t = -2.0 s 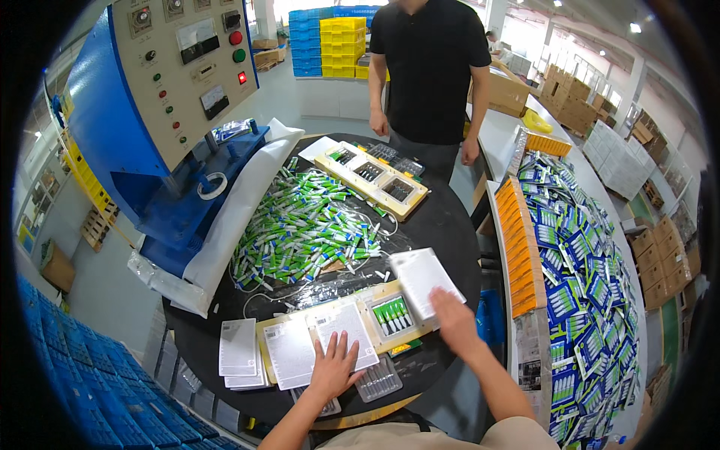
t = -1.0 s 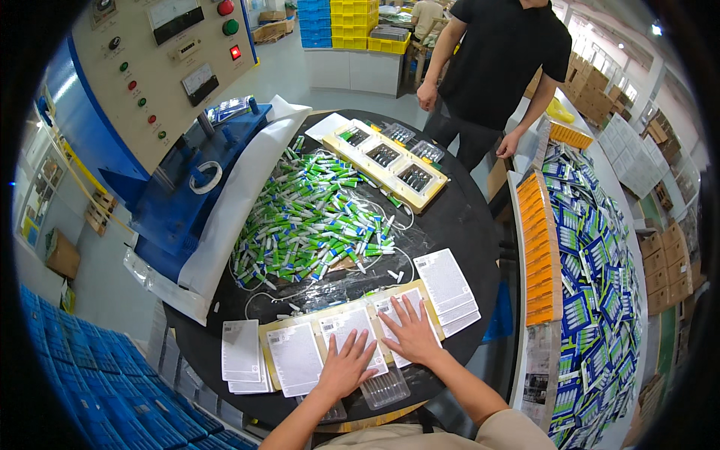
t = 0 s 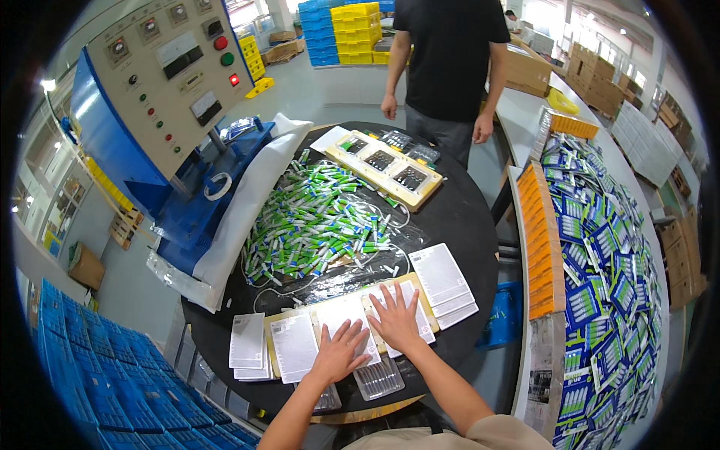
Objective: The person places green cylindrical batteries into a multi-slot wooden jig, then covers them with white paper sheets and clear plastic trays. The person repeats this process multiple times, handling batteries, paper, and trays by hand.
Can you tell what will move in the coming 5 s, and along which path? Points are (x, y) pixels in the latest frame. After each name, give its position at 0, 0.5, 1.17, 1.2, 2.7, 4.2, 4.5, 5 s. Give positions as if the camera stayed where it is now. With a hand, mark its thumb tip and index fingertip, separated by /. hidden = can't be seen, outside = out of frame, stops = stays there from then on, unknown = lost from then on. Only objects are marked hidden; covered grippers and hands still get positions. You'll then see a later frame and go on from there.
round black turntable: (341, 261) (341, 261) (330, 264) (330, 265) (333, 272) (337, 280) (342, 273) (342, 273)
white backing card: (401, 317) (322, 346) (322, 346) (322, 346) hidden hidden hidden hidden
left hand: (368, 356)/(365, 331) (285, 380)/(288, 375) (305, 426)/(321, 418) (306, 424)/(323, 417) (220, 380)/(233, 376) (216, 373)/(227, 371) (209, 395)/(225, 390) (210, 386)/(221, 383)
right hand: (369, 317)/(372, 295) (488, 256)/(502, 254) (439, 377)/(435, 385) (425, 392)/(423, 402) (315, 270)/(307, 266) (272, 356)/(279, 338) (290, 315)/(290, 309) (328, 352)/(328, 345)

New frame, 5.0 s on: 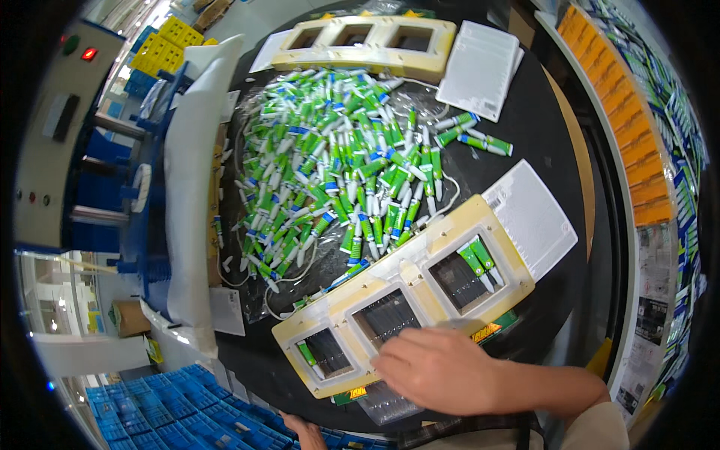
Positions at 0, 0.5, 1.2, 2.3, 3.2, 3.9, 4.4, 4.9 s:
green and white tube: hidden hidden (266, 327) (316, 353) stops
green and white tube: hidden hidden hidden hidden (313, 230) (343, 344) (336, 340) (333, 344)
green and white tube: hidden hidden hidden hidden hidden (259, 307) (304, 364) (337, 353)
left hand: (276, 402)/(285, 390) (262, 374)/(261, 375) (273, 335)/(261, 332) (356, 369)/(326, 348) (323, 343)/(309, 330) (282, 311)/(269, 296) (322, 372)/(315, 364) (356, 363)/(347, 349)
right hand: (394, 380)/(389, 369) (269, 261)/(277, 255) (335, 343)/(321, 337) (354, 353)/(341, 346) (319, 241)/(329, 226) (360, 357)/(356, 345) (348, 351)/(343, 336) (312, 218)/(306, 203)

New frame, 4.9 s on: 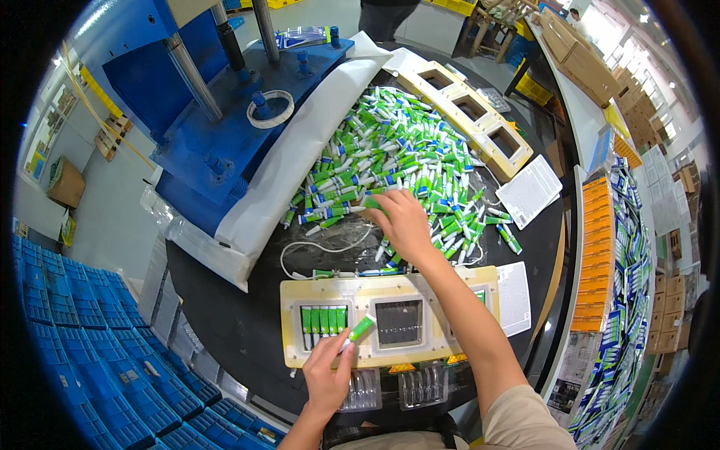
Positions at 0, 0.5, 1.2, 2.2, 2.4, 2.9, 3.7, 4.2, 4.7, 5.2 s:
green and white tube: (358, 332) (379, 324) stops
green and white tube: (370, 204) (399, 326) (390, 322) stops
green and white tube: hidden hidden hidden (399, 354) (420, 328) (401, 312) (404, 317) stops
green and white tube: hidden hidden hidden (397, 225) (393, 220) (436, 318) (414, 320) stops
green and white tube: hidden hidden hidden hidden hidden hidden (427, 249) (463, 303) (450, 312) (450, 312)
green and white tube: hidden hidden hidden hidden hidden hidden hidden (406, 234) (458, 344) (458, 305)
left hand: (352, 349)/(349, 334) (382, 336)/(371, 325) (374, 299)/(365, 284) (399, 361)/(396, 351) (420, 346)/(423, 337) (415, 343)/(405, 325) (405, 321)/(405, 302) (395, 243)/(390, 238) (440, 358)/(453, 350) (450, 332)/(455, 319)
right hand: (373, 213)/(376, 200) (405, 341)/(407, 322) (404, 278)/(412, 264) (415, 310)/(415, 299) (404, 251)/(403, 247) (443, 327)/(440, 314) (419, 250)/(420, 243) (464, 314)/(464, 299) (458, 323)/(454, 310) (485, 231)/(486, 228)

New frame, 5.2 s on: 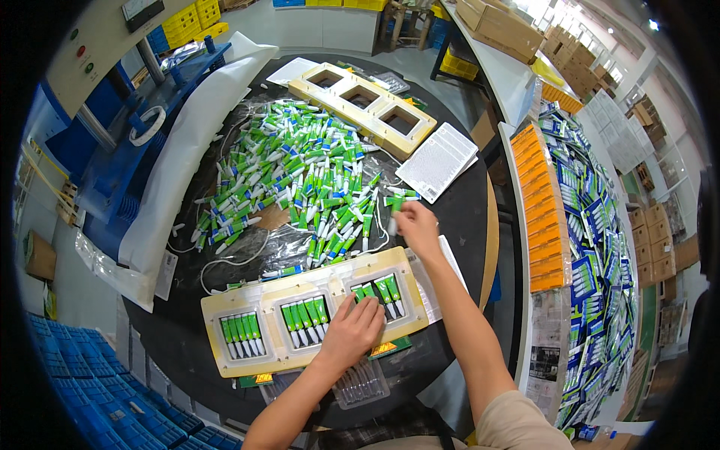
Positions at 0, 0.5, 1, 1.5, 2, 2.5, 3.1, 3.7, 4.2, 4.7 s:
green and white tube: (395, 216) (378, 293) (379, 300) stops
white backing card: (441, 276) (441, 276) (433, 276) (456, 262) (323, 324) (319, 323) (320, 324) hidden hidden hidden
left hand: (377, 323)/(378, 309) (373, 330)/(371, 313) (265, 369)/(251, 366) (275, 380)/(263, 381) (228, 353)/(225, 351) (325, 361)/(305, 319) (307, 355)/(289, 318) (293, 322)/(281, 294) unknown
right hand: (394, 213)/(397, 210) (384, 307)/(387, 297) (434, 286)/(464, 269) (463, 272)/(468, 262) (337, 326)/(352, 299) (333, 324)/(351, 304) (314, 321)/(310, 292) (453, 419)/(464, 396) outside outside

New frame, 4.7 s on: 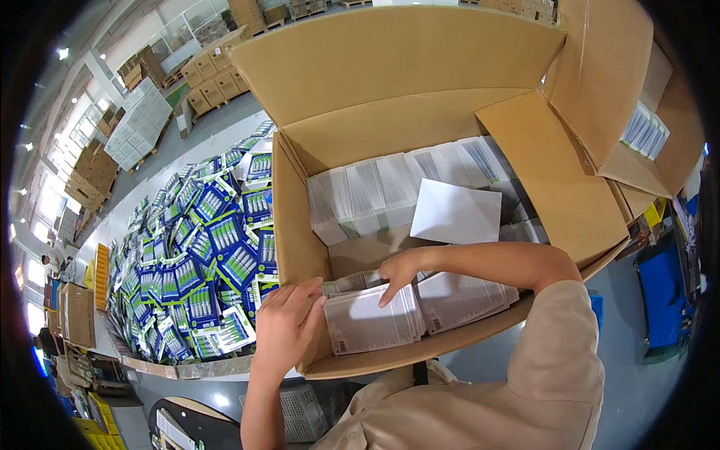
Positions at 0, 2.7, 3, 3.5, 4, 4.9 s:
stack of white cards: (371, 318) (225, 423) (226, 434) (219, 438) stops
white backing card: hidden hidden (216, 448) outside outside outside
left hand: (320, 301)/(318, 282) outside outside outside outside outside
right hand: (381, 311)/(397, 286) (223, 425)/(225, 419) (239, 433)/(220, 435) (211, 442)/(205, 449) outside outside

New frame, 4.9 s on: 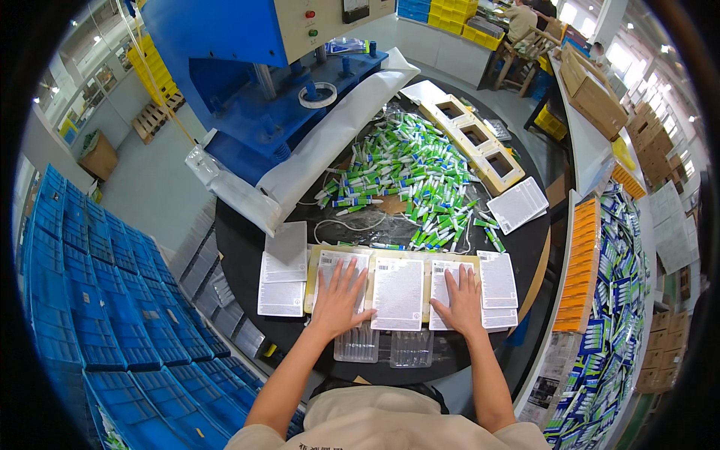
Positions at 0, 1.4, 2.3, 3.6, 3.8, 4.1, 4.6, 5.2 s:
white backing card: (453, 295) (501, 160) stops
white backing card: (342, 283) (452, 108) stops
clear plastic blister trays: hidden hidden hidden (234, 289) (242, 291) (199, 300) (444, 361) (429, 333)
clear plastic blister tray: hidden hidden hidden (396, 344) (396, 344) (396, 344) (396, 344) (378, 335)
left hand: (372, 312)/(362, 273) (364, 308)/(355, 279) (231, 330)/(240, 320) (235, 279)/(240, 280) (241, 298)/(227, 300) (198, 305)/(194, 308) (424, 360)/(422, 344) (376, 360)/(380, 351)
right hand: (433, 302)/(448, 273) (458, 283)/(471, 260) (465, 352)/(460, 352) (437, 333)/(430, 322) (436, 333)/(433, 323) (428, 334)/(421, 323) (431, 396)/(422, 384) (419, 360)/(417, 350)

